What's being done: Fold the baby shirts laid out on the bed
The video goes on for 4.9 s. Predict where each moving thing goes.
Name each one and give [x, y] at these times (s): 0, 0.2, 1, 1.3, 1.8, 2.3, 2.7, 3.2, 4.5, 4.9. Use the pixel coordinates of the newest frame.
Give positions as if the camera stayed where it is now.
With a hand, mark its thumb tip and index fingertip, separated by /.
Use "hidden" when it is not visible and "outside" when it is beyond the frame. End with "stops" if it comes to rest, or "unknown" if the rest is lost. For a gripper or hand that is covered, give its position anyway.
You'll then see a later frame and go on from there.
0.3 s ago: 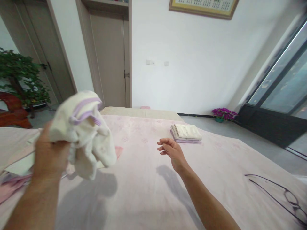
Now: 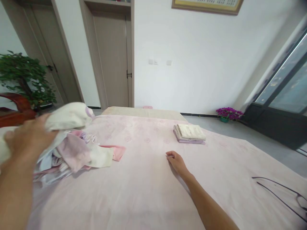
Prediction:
cream patterned baby shirt with purple collar: [71, 137] [65, 139] [62, 140] stops
cream patterned baby shirt with purple collar: [191, 132] [191, 132] [192, 130] [185, 132] [159, 158] [152, 168] [155, 165] [156, 163] [141, 167] [101, 160]
right hand: [169, 157]/[167, 154] [170, 158]/[167, 156] [191, 136]/[187, 131] [189, 127]/[188, 126] [176, 140]/[174, 141] [169, 157]/[165, 154] [173, 154]/[168, 153] [160, 160]/[158, 157] [194, 153]/[191, 153] [192, 154]/[189, 153]

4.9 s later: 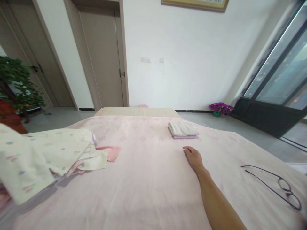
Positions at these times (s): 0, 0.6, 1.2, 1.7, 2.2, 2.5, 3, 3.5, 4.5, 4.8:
cream patterned baby shirt with purple collar: [95, 163] [43, 159] [47, 162] stops
light grey ribbed baby shirt: [183, 128] [183, 128] [184, 127] [172, 131] [155, 166] [153, 168] [160, 165] [160, 162] [163, 159] [138, 160]
right hand: [186, 149]/[183, 148] [185, 149]/[182, 147] [179, 135]/[178, 131] [180, 116]/[178, 120] [166, 140]/[165, 139] [170, 155]/[163, 150] [173, 155]/[169, 156] [162, 157]/[162, 158] [209, 151]/[207, 148] [207, 151]/[205, 149]

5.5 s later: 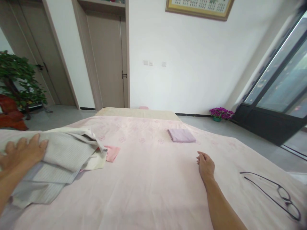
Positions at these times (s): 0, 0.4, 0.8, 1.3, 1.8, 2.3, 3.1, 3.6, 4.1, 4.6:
light grey ribbed baby shirt: [84, 161] [53, 160] stops
lilac ribbed baby shirt: [182, 135] [182, 135] [182, 134] [174, 135] [168, 148] [162, 162] [167, 162] [165, 158] stops
right hand: [201, 155]/[198, 153] [187, 154]/[184, 148] [179, 140]/[177, 138] [180, 123]/[178, 124] unknown

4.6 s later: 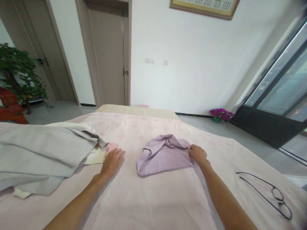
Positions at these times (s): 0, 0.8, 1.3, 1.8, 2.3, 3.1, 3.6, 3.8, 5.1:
lilac ribbed baby shirt: [164, 156] [160, 142] [87, 152] outside outside stops
left hand: [124, 155]/[126, 153] [111, 133]/[112, 134] unknown
right hand: [191, 150]/[191, 150] [211, 140]/[214, 138] [179, 156]/[179, 154] [179, 156]/[178, 155] [179, 156]/[179, 155] stops

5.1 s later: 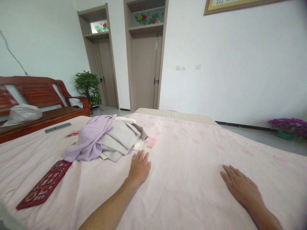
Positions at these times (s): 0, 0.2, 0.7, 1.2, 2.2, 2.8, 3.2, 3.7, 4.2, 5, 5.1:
lilac ribbed baby shirt: [91, 137] [91, 137] [91, 137] [91, 137] [90, 137] [107, 128] [164, 167] [165, 171] [181, 178] [175, 170] [172, 169]
left hand: [149, 162]/[149, 154] [151, 164]/[151, 155] [152, 163]/[153, 155] [152, 163]/[154, 155] [108, 130]/[103, 124] [103, 103]/[106, 105] [164, 148]/[165, 153] [163, 154]/[164, 148] [174, 178]/[180, 181] [175, 168]/[181, 169] [183, 181]/[187, 176]

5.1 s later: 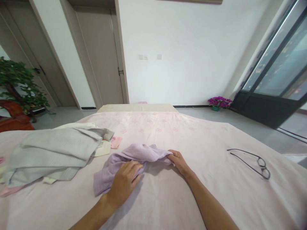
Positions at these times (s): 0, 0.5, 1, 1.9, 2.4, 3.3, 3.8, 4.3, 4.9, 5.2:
lilac ribbed baby shirt: [134, 163] [136, 157] [107, 166] [125, 165] [128, 171] [139, 149] [149, 148] [156, 148] [154, 148] [156, 151]
left hand: [139, 173]/[143, 167] [115, 146]/[117, 143] [100, 151]/[101, 142] [103, 155]/[102, 157] [113, 159]/[112, 162] [113, 127]/[109, 130] unknown
right hand: [166, 156]/[167, 159] [178, 144]/[173, 144] [160, 157]/[158, 151] [163, 143]/[164, 143] [162, 155]/[164, 157] [176, 126]/[179, 125] unknown

